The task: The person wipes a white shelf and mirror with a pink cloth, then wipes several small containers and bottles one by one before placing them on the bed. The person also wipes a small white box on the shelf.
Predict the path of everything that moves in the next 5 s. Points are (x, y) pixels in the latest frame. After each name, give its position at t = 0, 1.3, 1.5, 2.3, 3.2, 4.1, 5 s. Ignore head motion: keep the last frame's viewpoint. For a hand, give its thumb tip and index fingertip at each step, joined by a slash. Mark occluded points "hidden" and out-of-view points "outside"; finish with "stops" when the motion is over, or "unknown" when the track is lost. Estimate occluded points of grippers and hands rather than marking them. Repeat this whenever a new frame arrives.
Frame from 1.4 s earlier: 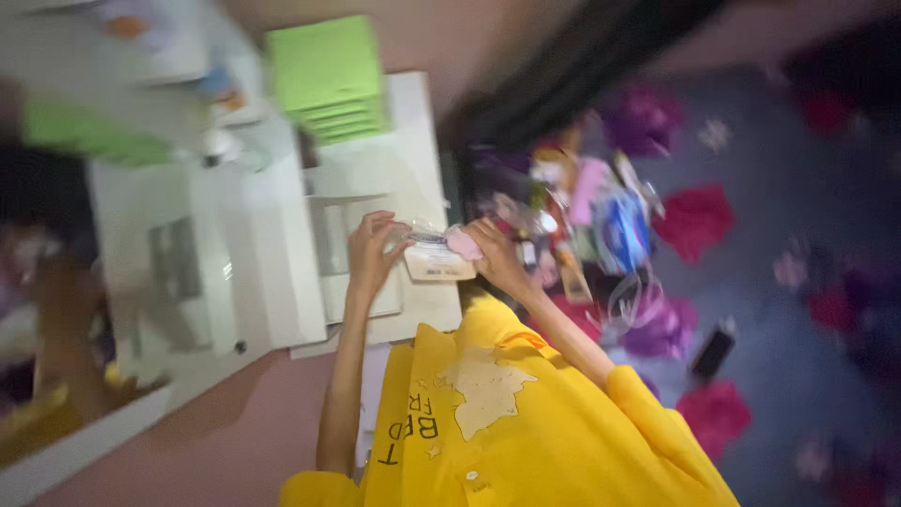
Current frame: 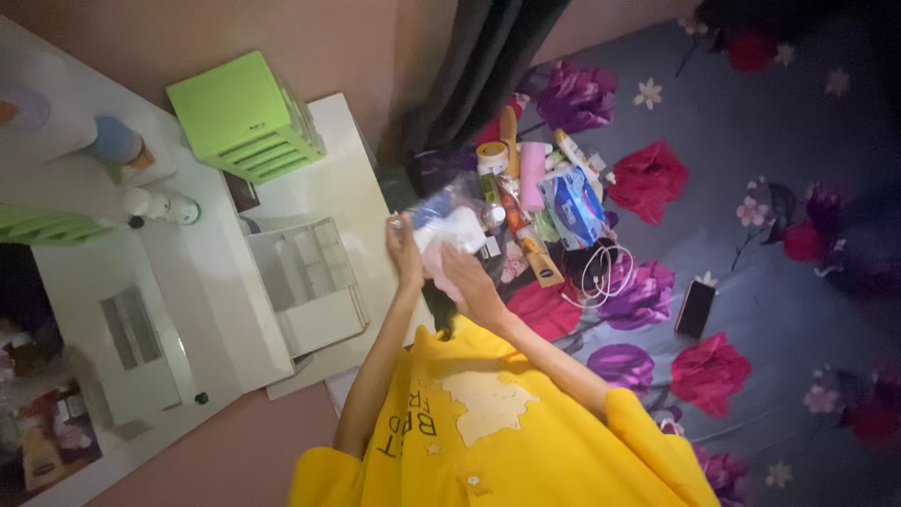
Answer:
pink cloth: (439, 268) (574, 220) (580, 228) (326, 301) (331, 339) (326, 330) (220, 277)
white tissue pack in clear plastic: (450, 230) (551, 232) stops
white compartment organizer box: (308, 286) (308, 286) (308, 286) (312, 284) (320, 269) (353, 226) (353, 226)
left hand: (404, 205)/(407, 206) (461, 219)/(462, 206) (438, 222)/(439, 212) (296, 328)/(294, 322) (276, 350)/(288, 335) (253, 348)/(246, 342) (217, 337)/(202, 333)
right hand: (452, 284)/(446, 262) (569, 218)/(574, 201) (576, 226)/(588, 207) (325, 309)/(309, 301) (333, 348)/(311, 335) (311, 332)/(305, 331) (180, 314)/(179, 258)

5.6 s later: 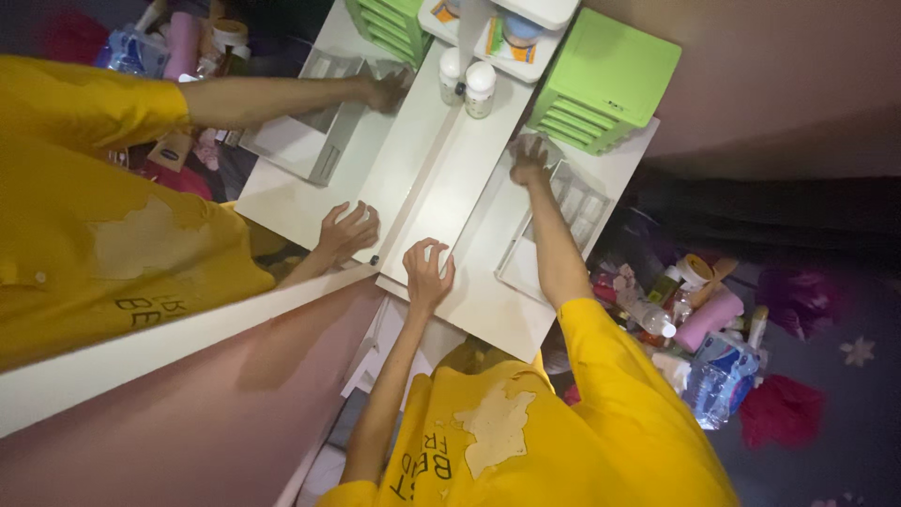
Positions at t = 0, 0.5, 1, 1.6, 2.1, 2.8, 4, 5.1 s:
pink cloth: (531, 148) (487, 235) hidden hidden hidden (447, 318) (423, 342) (527, 365)
left hand: (453, 252)/(448, 240) (451, 261)/(445, 250) (447, 262)/(443, 252) (442, 261)/(437, 251) (440, 262)/(436, 252) (435, 275)/(432, 265) (396, 328)/(400, 322) (431, 325)/(418, 297)
right hand: (509, 168)/(515, 121) (463, 260)/(478, 214) (431, 268)/(436, 226) (403, 244)/(403, 221) (433, 238)/(441, 198) (426, 333)/(422, 294) (412, 364)/(389, 336) (505, 383)/(498, 357)

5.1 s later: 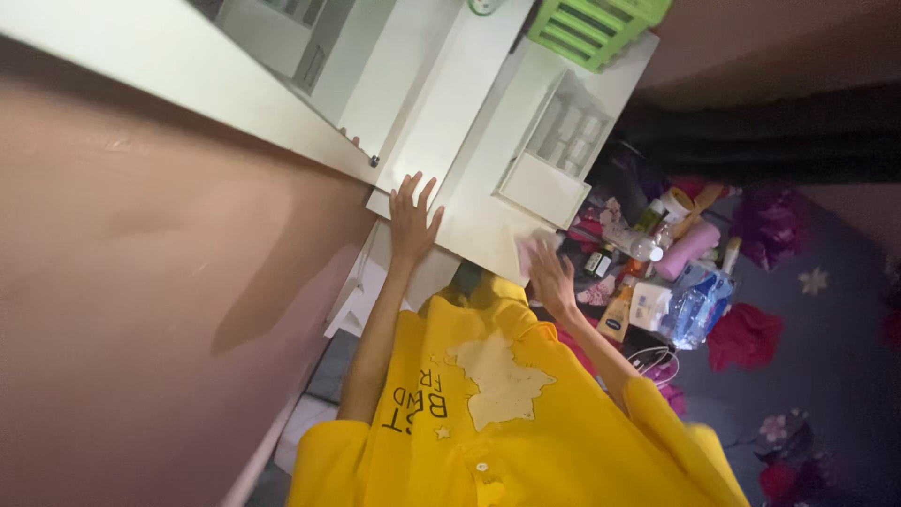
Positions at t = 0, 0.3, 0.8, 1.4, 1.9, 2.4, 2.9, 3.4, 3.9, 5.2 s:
pink cloth: (536, 252) (457, 249) (381, 220) (457, 195) (554, 256) (564, 157) (585, 181) (600, 186) (607, 153) (590, 219)
white compartment organizer box: (558, 151) (558, 151) (558, 151) (558, 151) (558, 151) (563, 146) (564, 147) (564, 150) (532, 171) (515, 195)
left hand: (449, 198)/(438, 165) (423, 193)/(434, 175) (434, 192)/(439, 176) (445, 198)/(442, 178) (455, 189)/(447, 175) (565, 132)/(561, 111) (569, 125)/(568, 111) (576, 125)/(573, 113) (535, 157)/(531, 148) (511, 187)/(508, 173)
right hand: (514, 272)/(508, 246) (459, 265)/(430, 242) (390, 246)/(379, 211) (430, 210)/(435, 169) (556, 265)/(533, 243) (555, 167)/(545, 144) (583, 193)/(579, 175) (596, 174)/(594, 162) (611, 145)/(608, 134) (569, 209)/(574, 206)

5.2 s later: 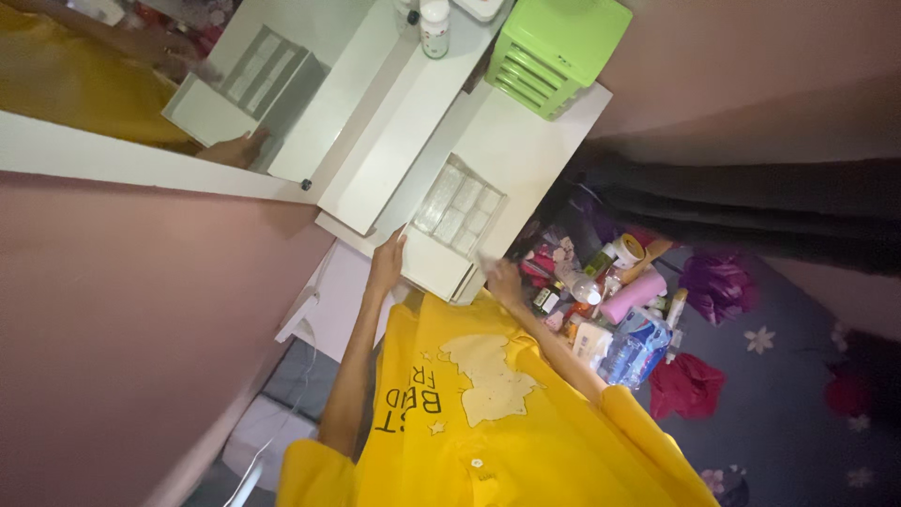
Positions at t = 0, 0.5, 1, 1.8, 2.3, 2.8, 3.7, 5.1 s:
pink cloth: (489, 266) (472, 282) (505, 231) (492, 167) (488, 95) (515, 151) (469, 111) (428, 212)
white compartment organizer box: (452, 230) (449, 231) (450, 236) (431, 233) (430, 222) (432, 229) (428, 224) (407, 251)
left hand: (407, 230)/(409, 215) (405, 229)/(403, 218) (416, 213)/(417, 202) (392, 214)/(395, 204) (391, 203)/(393, 193) (392, 210)/(393, 199) (391, 204)/(392, 194) (378, 227)/(373, 211)
right hand: (468, 254)/(477, 252) (460, 268)/(460, 268) (494, 232)/(488, 201) (499, 185)/(466, 156) (479, 108)/(466, 65) (512, 161)/(499, 143) (468, 131)/(442, 105) (421, 203)/(418, 191)

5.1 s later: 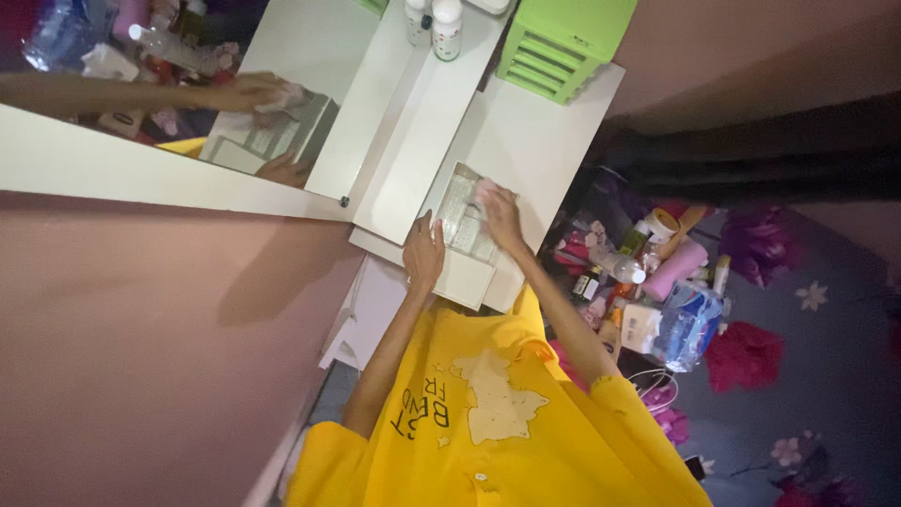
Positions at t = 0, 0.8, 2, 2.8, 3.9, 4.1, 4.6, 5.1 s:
pink cloth: (487, 193) (459, 155) (469, 210) (488, 220) (473, 231) (485, 237) (492, 225) (492, 219)
left hand: (440, 215)/(430, 202) (438, 217)/(427, 197) (446, 211)/(427, 192) (475, 210)/(469, 200) (475, 203)/(460, 187) (487, 222)/(484, 193) (470, 206)/(489, 192) (481, 205)/(477, 180)
right hand: (480, 185)/(474, 174) (458, 143)/(460, 132) (474, 189)/(466, 185) (529, 195)/(519, 187) (490, 251)/(486, 247) (493, 231)/(493, 221) (500, 219)/(503, 211) (513, 215)/(521, 207)

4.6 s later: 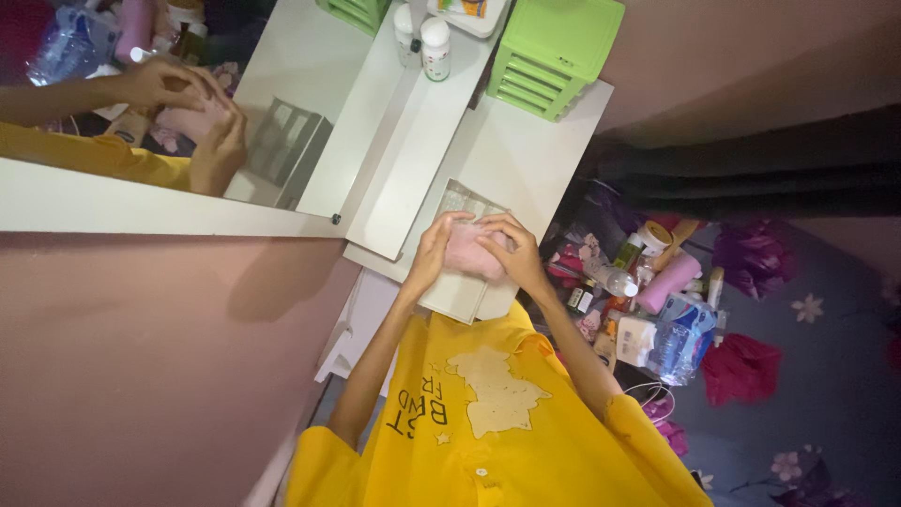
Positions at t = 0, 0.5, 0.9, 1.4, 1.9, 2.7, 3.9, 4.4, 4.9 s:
pink cloth: (473, 248) (473, 242) (478, 228) (481, 232) (484, 227) (443, 267) (455, 302) (464, 258) (472, 221)
left hand: (452, 230)/(469, 216) (461, 229)/(457, 206) (450, 217)/(452, 205) (443, 226)/(452, 207) (444, 221)/(431, 204) (428, 236)/(428, 218) (430, 236)/(436, 221) (440, 226)/(436, 217) (435, 231)/(433, 217)
right hand: (481, 242)/(483, 234) (494, 238)/(503, 230) (493, 233)/(492, 214) (497, 229)/(503, 225) (511, 222)/(511, 213) (457, 275)/(451, 261) (473, 317)/(452, 306) (475, 267)/(457, 260) (479, 234)/(463, 214)

